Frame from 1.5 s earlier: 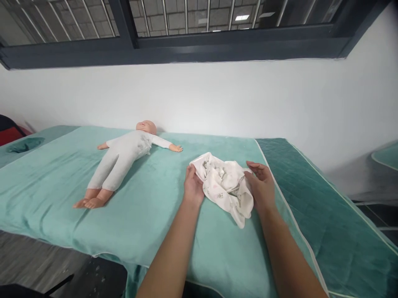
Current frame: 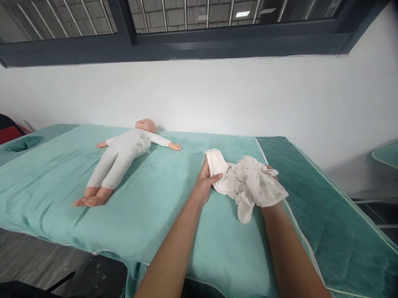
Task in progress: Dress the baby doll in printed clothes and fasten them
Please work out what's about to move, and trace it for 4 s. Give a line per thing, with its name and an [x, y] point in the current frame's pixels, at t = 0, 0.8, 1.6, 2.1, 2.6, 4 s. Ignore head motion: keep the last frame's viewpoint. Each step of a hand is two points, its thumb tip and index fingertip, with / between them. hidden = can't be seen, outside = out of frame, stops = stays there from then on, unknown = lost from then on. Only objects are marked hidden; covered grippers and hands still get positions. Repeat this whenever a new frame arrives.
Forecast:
printed baby shirt: [225, 178] [228, 181] [188, 204] [207, 179] [207, 208] [201, 183]
left hand: [224, 173]/[216, 155] [212, 163]/[212, 160] [200, 158]/[210, 156] [151, 155]/[164, 145] [155, 162]/[151, 164] [186, 164]/[181, 159]

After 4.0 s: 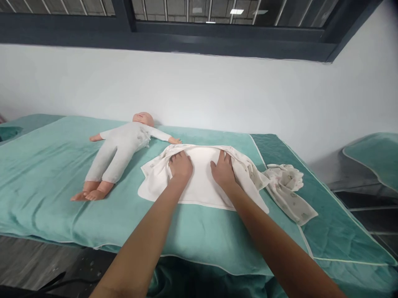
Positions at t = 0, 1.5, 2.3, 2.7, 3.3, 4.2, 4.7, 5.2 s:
printed baby shirt: [202, 175] [201, 172] [205, 172] [206, 172] [206, 173] [190, 177] [195, 172] [201, 171]
left hand: [187, 157]/[182, 153] [187, 176]/[178, 167] [186, 176]/[183, 169] [186, 176]/[183, 168] [186, 175]/[183, 168] [152, 170]/[152, 163] [137, 159]/[144, 153] [158, 161]/[161, 162]
right hand: [213, 161]/[222, 150] [209, 191]/[215, 178] [250, 169]/[257, 164] [257, 163]/[253, 156] [236, 165]/[234, 157] [182, 170]/[186, 160] [169, 190]/[169, 174] [174, 180]/[168, 178]

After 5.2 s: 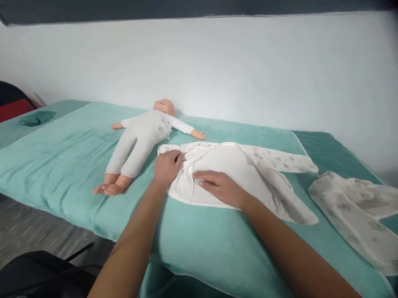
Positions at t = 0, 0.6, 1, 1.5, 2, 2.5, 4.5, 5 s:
baby doll: [143, 136] [143, 136] [143, 136] [143, 136] [143, 136] [143, 136] [228, 172] [235, 174]
printed baby shirt: [230, 172] [220, 174] [218, 173] [221, 176] [219, 175] [220, 176] [265, 189] [265, 189]
right hand: [200, 182]/[192, 178] [224, 162]/[231, 152] [224, 163]/[229, 152] [204, 158]/[208, 146] [205, 152]/[208, 144] [223, 153]/[223, 146] [241, 129]/[244, 123] unknown

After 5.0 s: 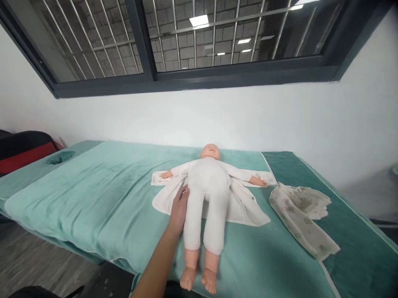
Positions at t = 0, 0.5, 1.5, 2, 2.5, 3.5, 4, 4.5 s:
printed baby shirt: [236, 200] [236, 200] [190, 196] [187, 197] [186, 197] [185, 195] [183, 183] [191, 184]

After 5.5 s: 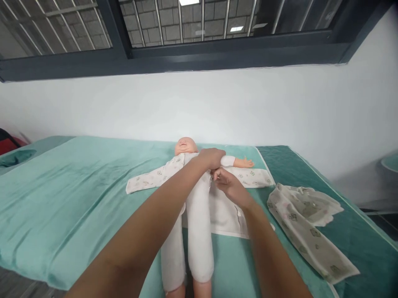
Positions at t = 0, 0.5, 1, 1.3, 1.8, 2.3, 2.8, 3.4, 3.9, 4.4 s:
baby doll: [194, 195] [192, 195] [190, 197] [190, 196] [193, 197] [192, 206] stops
printed baby shirt: [221, 203] [224, 204] [226, 203] [227, 191] [213, 189] [194, 192] [191, 188] [191, 190] [196, 188] [197, 188]
left hand: [216, 170]/[222, 166] [214, 166]/[218, 164] [211, 165]/[217, 163] [207, 169]/[211, 169] [214, 163]/[219, 160] [183, 160]/[187, 156] [164, 228]/[164, 209] [159, 231]/[162, 218] [136, 194]/[133, 183] [125, 192]/[129, 183]
right hand: [218, 183]/[218, 180] [230, 182]/[232, 183] [238, 172]/[238, 173] [255, 158]/[250, 160] [222, 177]/[214, 163] [205, 183]/[200, 173] [215, 226]/[219, 203] [226, 231]/[226, 214] [257, 187]/[264, 182] [262, 176]/[265, 171]

